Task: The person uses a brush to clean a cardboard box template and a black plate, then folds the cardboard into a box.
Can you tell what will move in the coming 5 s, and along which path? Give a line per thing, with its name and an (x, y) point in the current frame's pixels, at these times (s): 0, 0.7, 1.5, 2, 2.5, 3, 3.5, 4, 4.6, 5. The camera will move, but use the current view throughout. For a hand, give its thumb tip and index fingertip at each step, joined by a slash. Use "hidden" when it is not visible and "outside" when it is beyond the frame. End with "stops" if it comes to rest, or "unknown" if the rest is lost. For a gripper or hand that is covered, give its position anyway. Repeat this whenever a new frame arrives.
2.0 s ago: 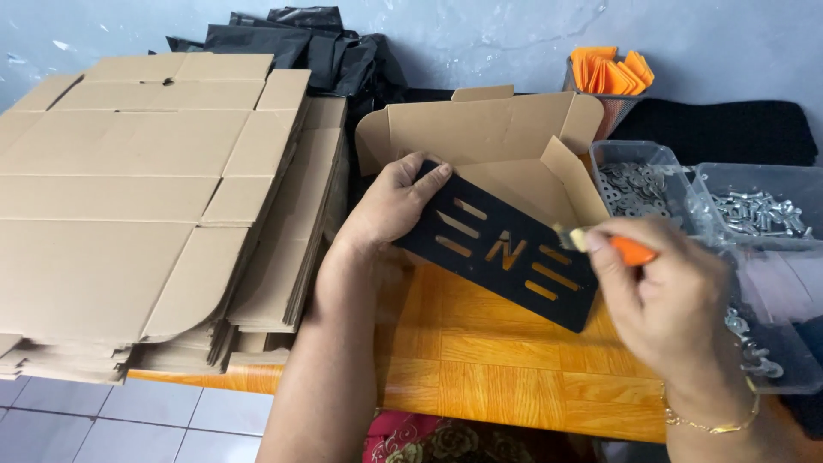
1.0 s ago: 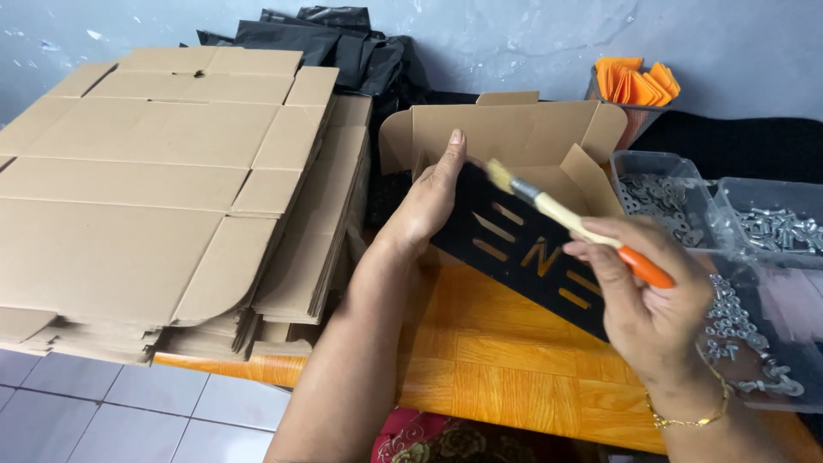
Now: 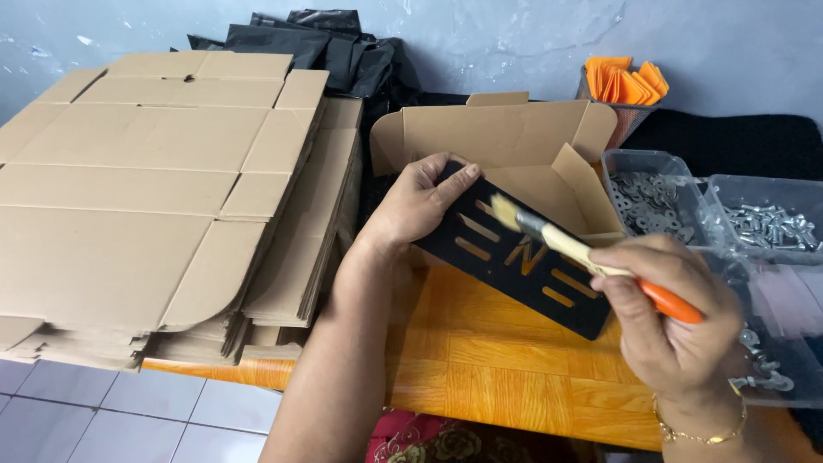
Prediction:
orange-handled paintbrush: (594, 260) (660, 272) (687, 262) (595, 274) (617, 292) (675, 268) (568, 271) (577, 313) (548, 269) (535, 214)
left hand: (475, 167)/(477, 183) (465, 172)/(466, 178) (463, 173)/(463, 179) (470, 175)/(468, 182) (464, 174)/(465, 179) (450, 148)/(468, 174) (460, 153)/(481, 175) (460, 154)/(480, 176) (435, 127)/(481, 172) (436, 124)/(487, 172)
right hand: (599, 284)/(586, 268) (666, 234)/(659, 251) (692, 229)/(690, 251) (635, 267)/(608, 265) (629, 272)/(625, 283) (670, 242)/(655, 249) (595, 297)/(577, 273) (582, 321)/(567, 306) (550, 282)/(534, 262) (532, 257)/(519, 230)

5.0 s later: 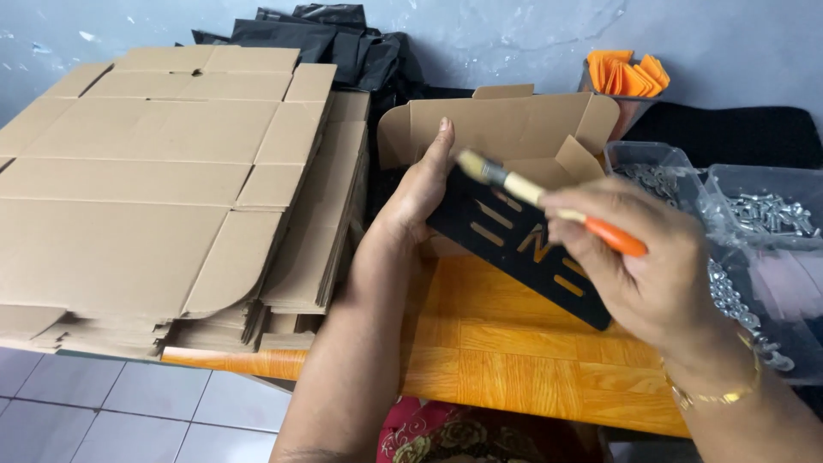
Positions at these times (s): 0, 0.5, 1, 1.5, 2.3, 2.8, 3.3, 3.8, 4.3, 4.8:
black slotted plate with tan back: (527, 242) (526, 239) (525, 242) (525, 240) (536, 246) (526, 217) (529, 245) stops
orange-handled paintbrush: (550, 202) (543, 283) (677, 271) (673, 274) (626, 261) (584, 298) (660, 268) (630, 328) (650, 323) (603, 274)
left hand: (448, 118)/(496, 165) (474, 136)/(496, 174) (489, 169)/(491, 169) (486, 168)/(489, 168) (502, 181)/(491, 190) (471, 124)/(496, 144) (477, 171)/(491, 148) (471, 166)/(486, 143) (469, 162)/(480, 140) (473, 160)/(486, 142)
right hand: (548, 244)/(535, 217) (552, 296)/(540, 276) (659, 289)/(649, 262) (672, 271)/(659, 254) (586, 266)/(594, 243) (574, 265)/(579, 256) (710, 225)/(652, 213) (616, 347)/(587, 306) (634, 343)/(610, 309) (588, 318)/(574, 273)

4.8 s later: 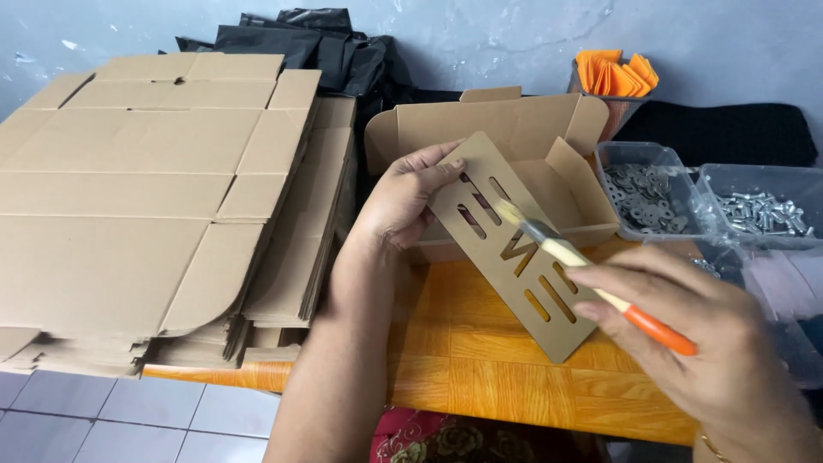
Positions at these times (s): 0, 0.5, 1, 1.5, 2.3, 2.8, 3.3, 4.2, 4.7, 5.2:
black slotted plate with tan back: (517, 247) (513, 242) (512, 245) (507, 240) (517, 231) (513, 224) (530, 234) (515, 248) stops
orange-handled paintbrush: (595, 279) (645, 357) (638, 359) (668, 366) (607, 363) (705, 319) (611, 276) (615, 216) (583, 177) (549, 173)
left hand: (464, 163)/(477, 144) (454, 153)/(469, 138) (455, 158)/(470, 140) (450, 152)/(464, 137) (453, 152)/(469, 133) (446, 148)/(463, 131) (465, 158)/(472, 133) (437, 127)/(487, 120) (424, 122)/(496, 120) (416, 119)/(496, 123)
right hand: (581, 324)/(566, 278) (637, 377)/(608, 350) (638, 373)/(611, 354) (655, 367)/(635, 350) (593, 380)/(585, 368) (693, 317)/(670, 300) (569, 258)/(583, 252) (615, 177)/(607, 177) (570, 195)/(566, 161) (544, 211)/(532, 174)

